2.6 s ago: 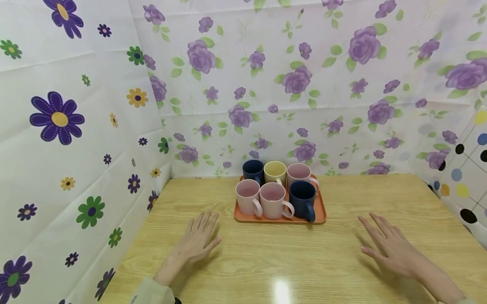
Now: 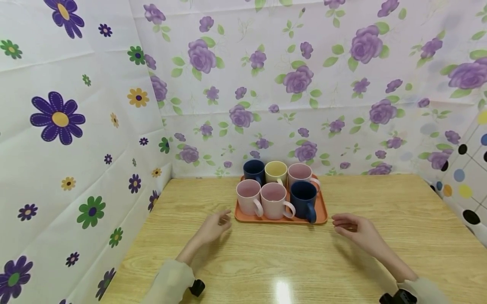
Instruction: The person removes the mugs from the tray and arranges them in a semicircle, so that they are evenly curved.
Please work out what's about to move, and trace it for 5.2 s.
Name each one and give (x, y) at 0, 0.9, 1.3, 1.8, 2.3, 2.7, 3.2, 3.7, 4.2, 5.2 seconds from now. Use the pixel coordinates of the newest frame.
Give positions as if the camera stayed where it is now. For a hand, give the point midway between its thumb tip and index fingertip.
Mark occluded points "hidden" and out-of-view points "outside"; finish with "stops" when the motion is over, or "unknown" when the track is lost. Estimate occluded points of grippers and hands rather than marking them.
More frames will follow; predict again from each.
dark blue mug: (303, 199) (303, 199) (303, 199) (303, 199) (304, 199) (306, 201) (307, 202) (307, 201) (310, 204) (315, 209)
left hand: (229, 215) (232, 211) (235, 211) stops
right hand: (328, 221) (313, 215) (309, 215) (304, 210) (305, 210) (313, 211) (317, 210) (318, 208) (322, 210) (329, 216)

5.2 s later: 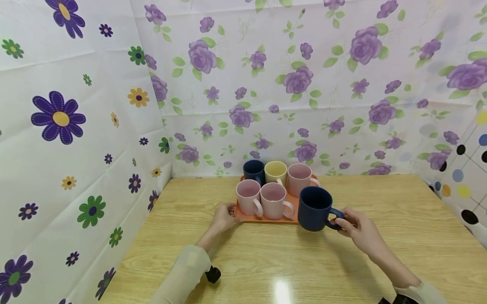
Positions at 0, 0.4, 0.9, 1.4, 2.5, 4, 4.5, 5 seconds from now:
dark blue mug: (315, 209) (312, 212) (307, 214) (297, 223) (276, 240) (242, 280) (231, 284) (223, 287)
right hand: (328, 216) (326, 219) (323, 222) (313, 229) (293, 245) (263, 277) (255, 287) (249, 295)

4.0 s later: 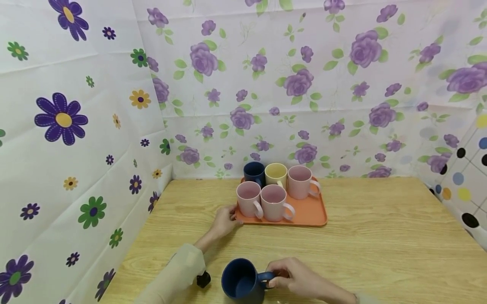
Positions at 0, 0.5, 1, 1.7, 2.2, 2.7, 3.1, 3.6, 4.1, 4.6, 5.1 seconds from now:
dark blue mug: (242, 282) (231, 286) (223, 289) stops
right hand: (263, 279) (255, 289) (249, 298) (251, 301) (266, 263) (280, 228) (287, 218) (289, 214) stops

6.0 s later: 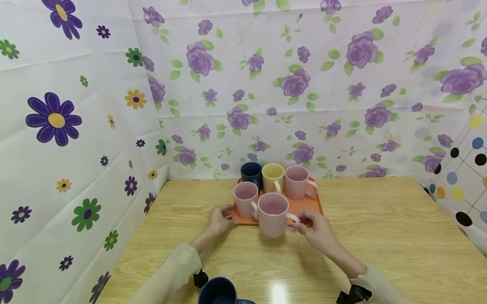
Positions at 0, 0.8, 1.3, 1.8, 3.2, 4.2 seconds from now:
pink mug: (273, 215) (252, 247) (241, 256) (238, 263) stops
right hand: (289, 221) (270, 248) (260, 260) (258, 268) (258, 211) (253, 211)

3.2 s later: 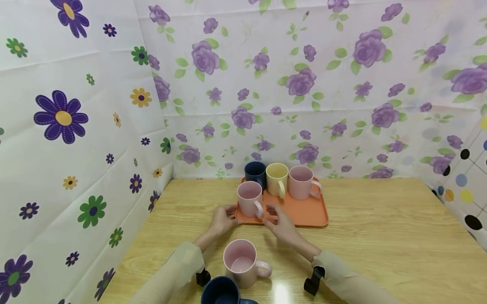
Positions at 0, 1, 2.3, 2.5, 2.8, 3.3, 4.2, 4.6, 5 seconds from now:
pink mug: (250, 198) (252, 201) (259, 211) (258, 214) (259, 219) (263, 228) (266, 235) stops
right hand: (262, 210) (256, 210) (268, 218) (268, 221) (270, 225) (275, 235) (278, 248) stops

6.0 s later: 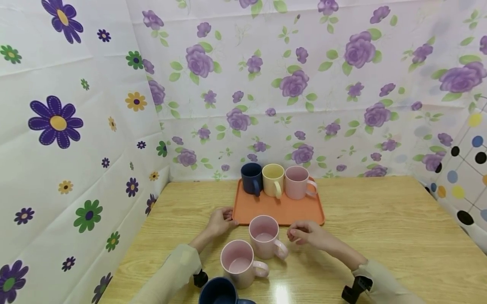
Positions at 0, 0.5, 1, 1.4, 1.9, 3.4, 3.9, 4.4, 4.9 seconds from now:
pink mug: (296, 182) (296, 182) (296, 182) (296, 182) (296, 182) (296, 182) (298, 184) (301, 188) (300, 194)
right hand: (285, 231) (284, 219) (292, 209) (297, 203) (303, 198) (309, 190) (307, 190) (305, 194) (310, 195)

